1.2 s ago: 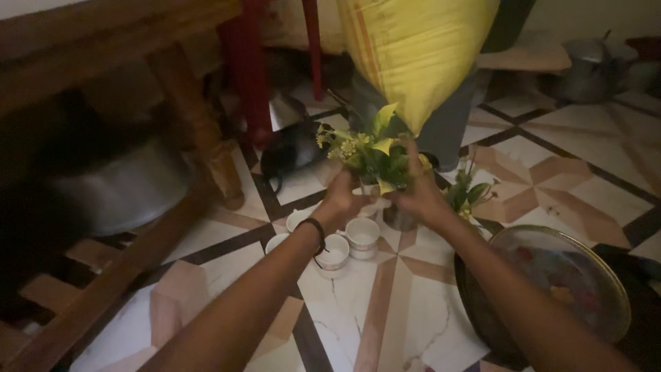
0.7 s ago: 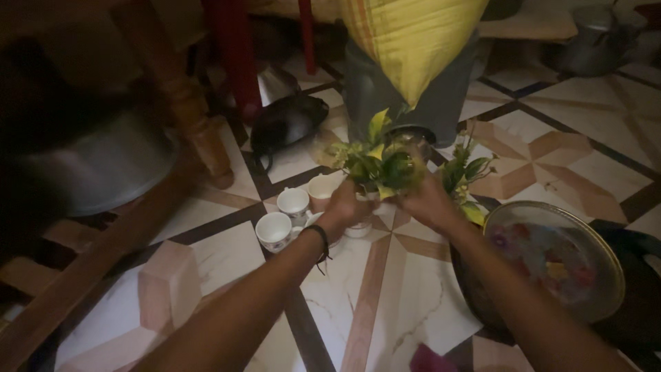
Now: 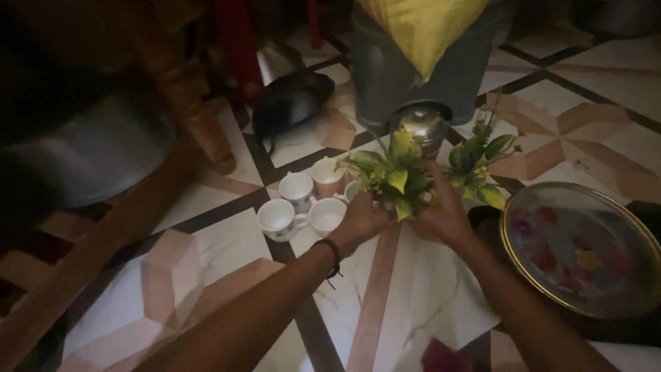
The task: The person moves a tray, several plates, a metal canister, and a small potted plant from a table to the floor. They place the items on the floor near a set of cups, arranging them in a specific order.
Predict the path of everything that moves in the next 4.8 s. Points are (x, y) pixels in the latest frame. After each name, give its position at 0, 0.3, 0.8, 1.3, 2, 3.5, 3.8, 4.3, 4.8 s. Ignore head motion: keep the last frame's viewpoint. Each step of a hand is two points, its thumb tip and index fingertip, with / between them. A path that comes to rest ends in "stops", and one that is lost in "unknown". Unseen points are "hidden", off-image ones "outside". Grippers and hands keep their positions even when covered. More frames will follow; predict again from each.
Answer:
small potted plant with green and yellow leaves: (393, 179) (396, 179) (409, 184) (405, 187) (406, 190) (411, 181) (406, 181) (405, 184) (410, 192)
left hand: (397, 213)/(390, 201) (393, 223)/(389, 207) (399, 223)/(400, 206) (400, 242)/(394, 206) (399, 251)/(403, 214) (404, 252)/(404, 199) (405, 248)/(404, 215) (419, 250)/(418, 219) (452, 268)/(457, 257)
right hand: (404, 208)/(416, 167) (400, 206)/(413, 174) (417, 214)/(425, 181) (420, 216)/(424, 183) (412, 216)/(424, 176) (417, 220)/(437, 182) (427, 225)/(455, 179) (456, 224)/(475, 173) (498, 245)/(517, 196)

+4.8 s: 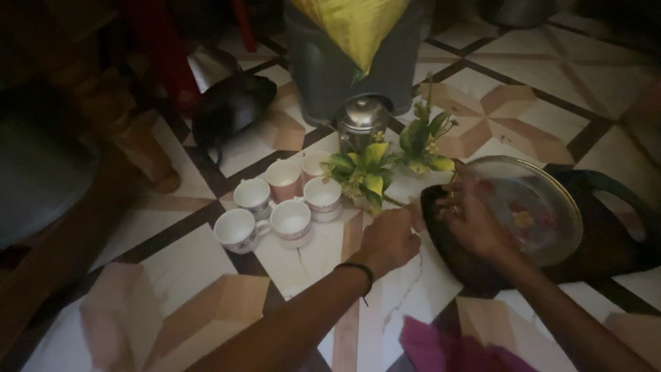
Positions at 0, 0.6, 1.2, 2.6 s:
magenta cloth: (456, 351) (456, 351) (456, 351) (475, 325)
left hand: (411, 239)/(414, 228) (394, 242)/(389, 227) (404, 268)/(401, 249) (420, 255)/(403, 250)
right hand: (446, 213)/(456, 166) (427, 211)/(436, 162) (430, 232)/(429, 204) (417, 238)/(413, 225)

